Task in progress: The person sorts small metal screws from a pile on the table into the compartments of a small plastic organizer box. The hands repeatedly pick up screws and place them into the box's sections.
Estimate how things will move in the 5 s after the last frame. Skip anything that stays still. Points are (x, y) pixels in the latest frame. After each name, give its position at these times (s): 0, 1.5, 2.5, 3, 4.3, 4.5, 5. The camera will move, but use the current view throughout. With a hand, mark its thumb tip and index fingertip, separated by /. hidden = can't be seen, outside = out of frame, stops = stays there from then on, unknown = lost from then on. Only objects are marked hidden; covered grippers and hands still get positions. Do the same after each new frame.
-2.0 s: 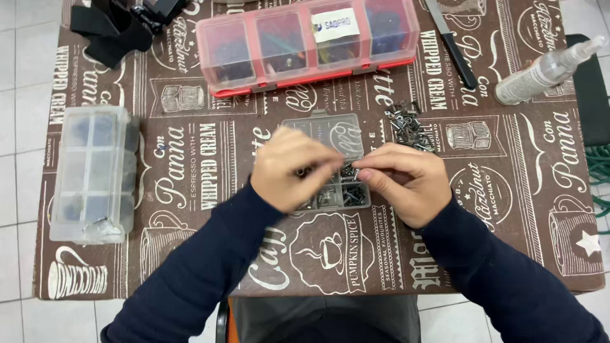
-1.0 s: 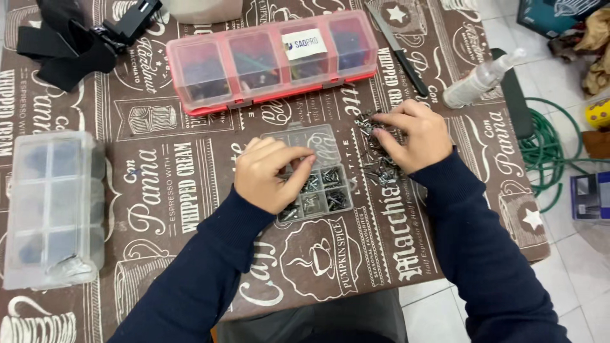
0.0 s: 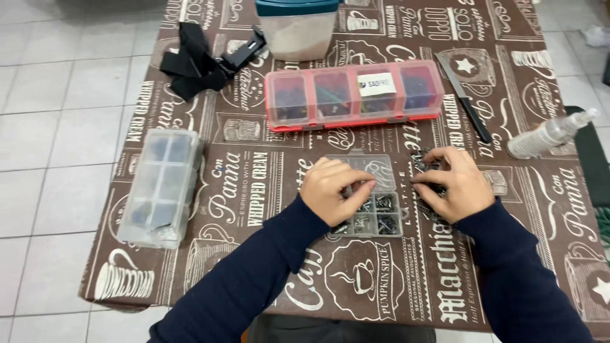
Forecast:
left hand: (373, 181)/(373, 180) (394, 202)/(399, 201) (393, 207)/(397, 208) (391, 200)/(393, 199) (391, 205)/(392, 206) (392, 208)/(392, 207) (384, 196)/(386, 198)
right hand: (418, 185)/(416, 178) (402, 207)/(402, 198) (399, 205)/(402, 202) (407, 200)/(405, 203) (400, 205)/(399, 203) (402, 205)/(399, 204) (405, 197)/(400, 198)

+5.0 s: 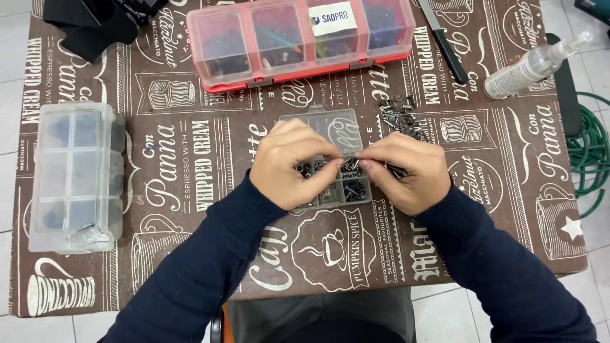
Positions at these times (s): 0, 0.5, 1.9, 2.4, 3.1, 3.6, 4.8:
small metal screw: (349, 157) (349, 157) (354, 170) hidden hidden hidden hidden
left hand: (340, 158)/(341, 161) (339, 158)/(342, 161) (314, 134)/(315, 137) (315, 137)/(315, 139) (316, 139)/(316, 140) (324, 143)/(322, 144) (351, 166)/(355, 166)
right hand: (364, 157)/(358, 158) (361, 158)/(357, 160) (352, 167)/(353, 170) (346, 166)/(347, 167) (335, 155)/(337, 157) (385, 143)/(384, 134) (356, 170)/(357, 166)

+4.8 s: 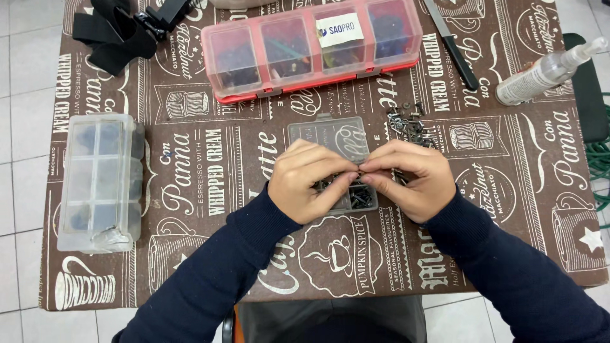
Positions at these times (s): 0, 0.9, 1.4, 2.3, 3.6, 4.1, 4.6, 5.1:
small metal screw: (359, 170) (352, 170) (322, 188) hidden hidden hidden hidden hidden
left hand: (355, 171)/(358, 171) (320, 133)/(324, 136) (317, 131)/(321, 134) (330, 144)/(330, 145) (354, 172)/(356, 171) stops
right hand: (361, 174)/(362, 170) (357, 169)/(356, 168) (329, 190)/(324, 188) (395, 151)/(394, 147) (364, 171)/(363, 164) (365, 168)/(361, 168) (364, 172)/(360, 172) (361, 173)/(360, 175)

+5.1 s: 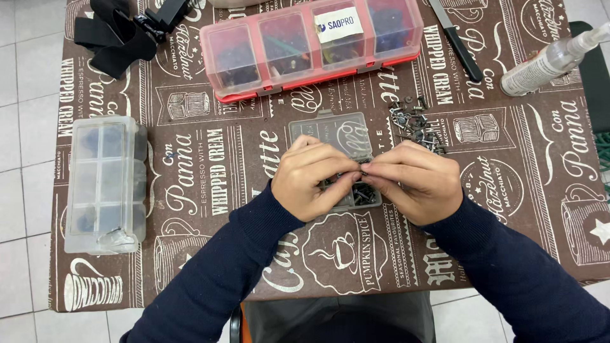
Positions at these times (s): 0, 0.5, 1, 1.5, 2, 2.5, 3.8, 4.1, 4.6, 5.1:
small dark screw: (362, 170) (362, 162) (344, 161) hidden hidden hidden hidden hidden hidden hidden
left hand: (357, 168)/(361, 170) (352, 163)/(356, 163) (333, 144)/(335, 143) (335, 143)/(338, 144) (335, 144)/(338, 145) (336, 143)/(338, 145) (346, 155)/(344, 156) (306, 118)/(307, 120) (308, 119)/(310, 121) (323, 136)/(323, 137)
right hand: (365, 171)/(364, 173) (370, 165)/(367, 167) (352, 159)/(347, 162) (367, 157)/(365, 158) (362, 161)/(357, 163) (368, 164)/(358, 167) (399, 117)/(396, 118) (369, 147)/(365, 147) (359, 133)/(351, 136) (392, 114)/(390, 113)

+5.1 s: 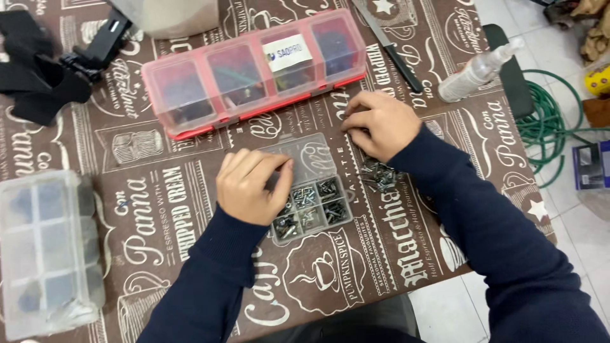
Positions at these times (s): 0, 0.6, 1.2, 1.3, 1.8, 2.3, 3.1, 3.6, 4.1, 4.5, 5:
round wide-headed metal fastener: hidden hidden hidden hidden hidden hidden (331, 134) (331, 134) (331, 134) (331, 134) (332, 154)
left hand: (288, 162)/(288, 163) (287, 159)/(288, 160) (265, 147)/(259, 151) (266, 149)/(260, 154) (279, 156)/(275, 161) (281, 158)/(278, 162) (323, 191)/(325, 187) (313, 185)/(319, 187) (287, 161)/(291, 159) (296, 168)/(299, 166) (312, 177)/(309, 164)
right hand: (350, 129)/(347, 128) (363, 124)/(358, 123) (306, 182)/(305, 181) (296, 196)/(292, 198) (368, 132)/(369, 130) (356, 146)/(357, 145) (326, 184)/(326, 183) (323, 186)/(326, 187) (320, 176)/(320, 175) (343, 130)/(343, 119) (338, 156)/(335, 152)

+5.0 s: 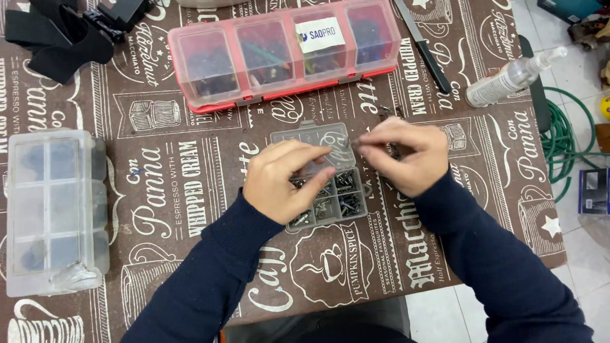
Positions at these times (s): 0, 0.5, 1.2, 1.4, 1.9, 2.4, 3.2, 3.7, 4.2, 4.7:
round wide-headed metal fastener: (356, 145) (338, 172) (339, 174) (340, 176) (334, 161) (347, 176) hidden hidden hidden hidden
left hand: (332, 165)/(331, 152) (339, 176)/(341, 164) (334, 178)/(345, 163) (334, 179)/(345, 167) (327, 162)/(333, 152) (339, 179)/(342, 166) (330, 168)/(332, 165) stops
right hand: (361, 148)/(359, 143) (340, 169)/(341, 166) (345, 163)/(342, 164) (345, 163)/(343, 166) (345, 163)/(349, 166) (355, 175)/(354, 173) (371, 202)/(352, 208) (356, 208)/(355, 204) (368, 204)/(358, 205) (367, 211)/(358, 212)

